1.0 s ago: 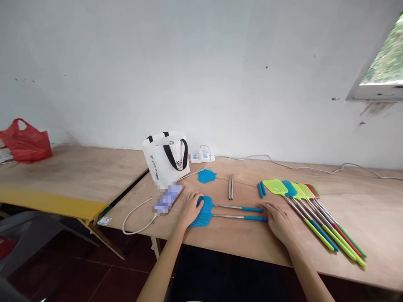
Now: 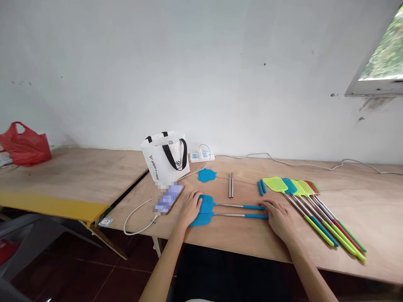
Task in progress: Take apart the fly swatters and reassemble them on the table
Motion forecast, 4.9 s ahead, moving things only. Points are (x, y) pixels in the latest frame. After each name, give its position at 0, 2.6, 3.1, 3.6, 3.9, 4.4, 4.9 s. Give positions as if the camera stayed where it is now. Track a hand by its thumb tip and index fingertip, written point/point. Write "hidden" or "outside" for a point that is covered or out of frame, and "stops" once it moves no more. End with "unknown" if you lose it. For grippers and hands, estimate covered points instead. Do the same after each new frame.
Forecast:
blue telescopic fly swatter: (225, 206) (222, 205) (220, 204) (222, 205) (224, 212) (224, 196) (221, 204)
right hand: (271, 210)/(260, 203) (261, 212)/(253, 213) (246, 214)/(240, 206) (246, 214)/(245, 204) (249, 211)/(248, 214) (254, 208)/(252, 209) (242, 216)/(243, 224)

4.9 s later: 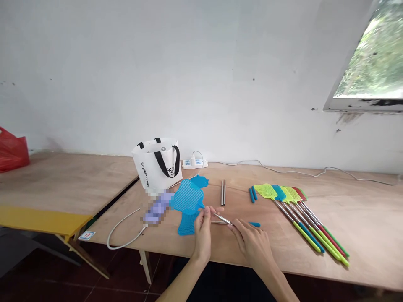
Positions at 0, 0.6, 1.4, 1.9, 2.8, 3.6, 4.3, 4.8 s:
blue telescopic fly swatter: (213, 212) (204, 203) (219, 219) (215, 215) (210, 208) (202, 201) (213, 213) (221, 219)
left hand: (208, 206)/(214, 212) (157, 189)/(164, 195) (219, 214)/(231, 216) (213, 207)/(222, 211) (196, 198)/(204, 206) (157, 188)/(164, 197) (204, 202)/(214, 210) (221, 213)/(234, 214)
right hand: (234, 224)/(234, 233) (273, 215)/(271, 219) (231, 225)/(225, 230) (235, 223)/(235, 229) (249, 220)/(249, 225) (274, 216)/(273, 216) (241, 222)/(241, 232) (233, 224)/(228, 225)

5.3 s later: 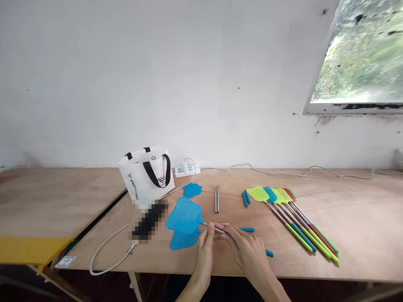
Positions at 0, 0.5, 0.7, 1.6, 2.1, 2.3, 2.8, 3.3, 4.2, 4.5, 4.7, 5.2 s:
blue telescopic fly swatter: (215, 228) (192, 212) (193, 213) (209, 228) (219, 226) (216, 221) (209, 221) stops
blue telescopic fly swatter: (209, 232) (209, 232) (209, 232) (209, 232) (209, 232) (209, 232) (210, 234) (219, 220) (187, 212) (180, 219) (191, 220) (212, 229)
left hand: (215, 223)/(223, 228) (150, 202)/(157, 210) (149, 203)/(158, 213) (218, 224)/(228, 220) (229, 240)/(231, 251) (228, 250)/(231, 251) (236, 255)/(239, 252) (237, 242)/(240, 271) (138, 202)/(146, 208) (126, 212)/(141, 219) (164, 210)/(177, 215) (218, 223)/(229, 219)
right hand: (227, 233)/(222, 232) (265, 218)/(263, 218) (271, 220)/(268, 218) (229, 233)/(221, 232) (231, 230)/(226, 228) (228, 221)/(223, 223) (227, 231)/(224, 236) (240, 225)/(235, 224) (269, 218)/(266, 218) (267, 223)/(263, 222) (257, 227)/(255, 232) (228, 232)/(220, 229)

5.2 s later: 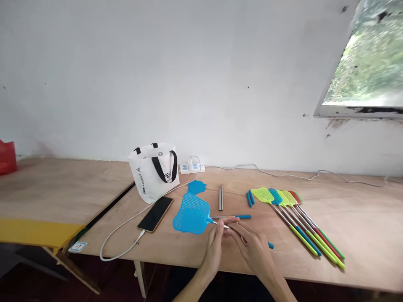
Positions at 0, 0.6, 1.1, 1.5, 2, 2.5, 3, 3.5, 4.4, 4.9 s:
blue telescopic fly swatter: (219, 225) (218, 223) (202, 204) (213, 212) (222, 220) (214, 211) (202, 208) (219, 224) (219, 228) (217, 223)
left hand: (222, 220)/(234, 217) (211, 216)/(222, 219) (157, 194)/(166, 201) (191, 202)/(202, 204) (226, 216)/(237, 213) (194, 202)/(201, 211) (153, 193)/(167, 198) (221, 221)/(234, 224) (227, 235)/(227, 240) (205, 227)/(217, 220)
right hand: (233, 229)/(224, 226) (234, 228)/(229, 227) (276, 217)/(273, 216) (262, 222)/(259, 224) (235, 228)/(229, 225) (251, 220)/(248, 223) (273, 217)/(272, 220) (228, 233)/(223, 232) (232, 228)/(224, 226) (234, 226)/(231, 226)

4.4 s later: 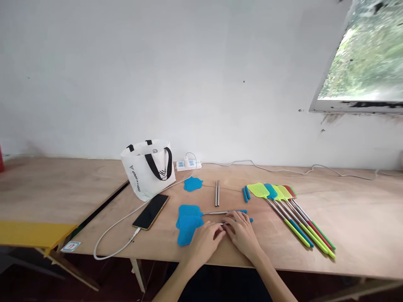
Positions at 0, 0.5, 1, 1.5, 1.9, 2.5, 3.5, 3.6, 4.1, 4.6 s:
blue telescopic fly swatter: (210, 213) (210, 213) (210, 213) (210, 213) (210, 213) (204, 211) (219, 220) (223, 217) (270, 208) (267, 209)
blue telescopic fly swatter: (214, 224) (212, 220) (209, 219) (209, 219) (209, 219) (210, 219) (220, 219) (224, 217) (267, 209) (264, 210)
left hand: (222, 231)/(223, 236) (200, 224)/(213, 216) (221, 229)/(218, 238) (219, 225)/(216, 236) (219, 223)/(216, 236) (218, 224)/(216, 235) (218, 225)/(215, 237) stops
right hand: (227, 224)/(220, 222) (229, 222)/(227, 222) (227, 225)/(227, 232) (227, 227)/(227, 233) (226, 226)/(226, 232) (227, 225)/(225, 220) (234, 227)/(230, 227) (239, 226)/(235, 225) (274, 214)/(275, 216) (270, 214)/(270, 214)

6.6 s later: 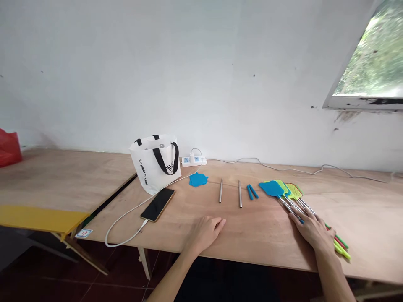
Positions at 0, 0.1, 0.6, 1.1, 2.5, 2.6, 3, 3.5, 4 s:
loose blue swatter heads: (198, 180) (198, 180) (198, 180) (198, 180) (198, 180) (198, 179) (198, 180) (200, 183) (193, 212)
short metal rod: (240, 194) (240, 194) (240, 194) (240, 194) (220, 190) (220, 190) (220, 189) (221, 189) (217, 189)
pair of blue handle grips: (252, 192) (252, 192) (252, 192) (251, 192) (226, 185) stops
left hand: (225, 219)/(220, 233) (224, 219)/(220, 234) (225, 221)/(220, 234) (225, 220)/(221, 234) (205, 193)/(206, 191) (205, 190)/(204, 187) (210, 186)/(203, 175) (209, 187)/(204, 179) (201, 218)/(198, 206)
right hand: (292, 213)/(292, 206) (292, 213)/(292, 204) (260, 211)/(257, 202) (254, 202)/(255, 193) (222, 190)/(219, 189) (223, 190)/(220, 189) (218, 196)/(220, 188) (223, 196)/(220, 188) (221, 195)/(218, 189)

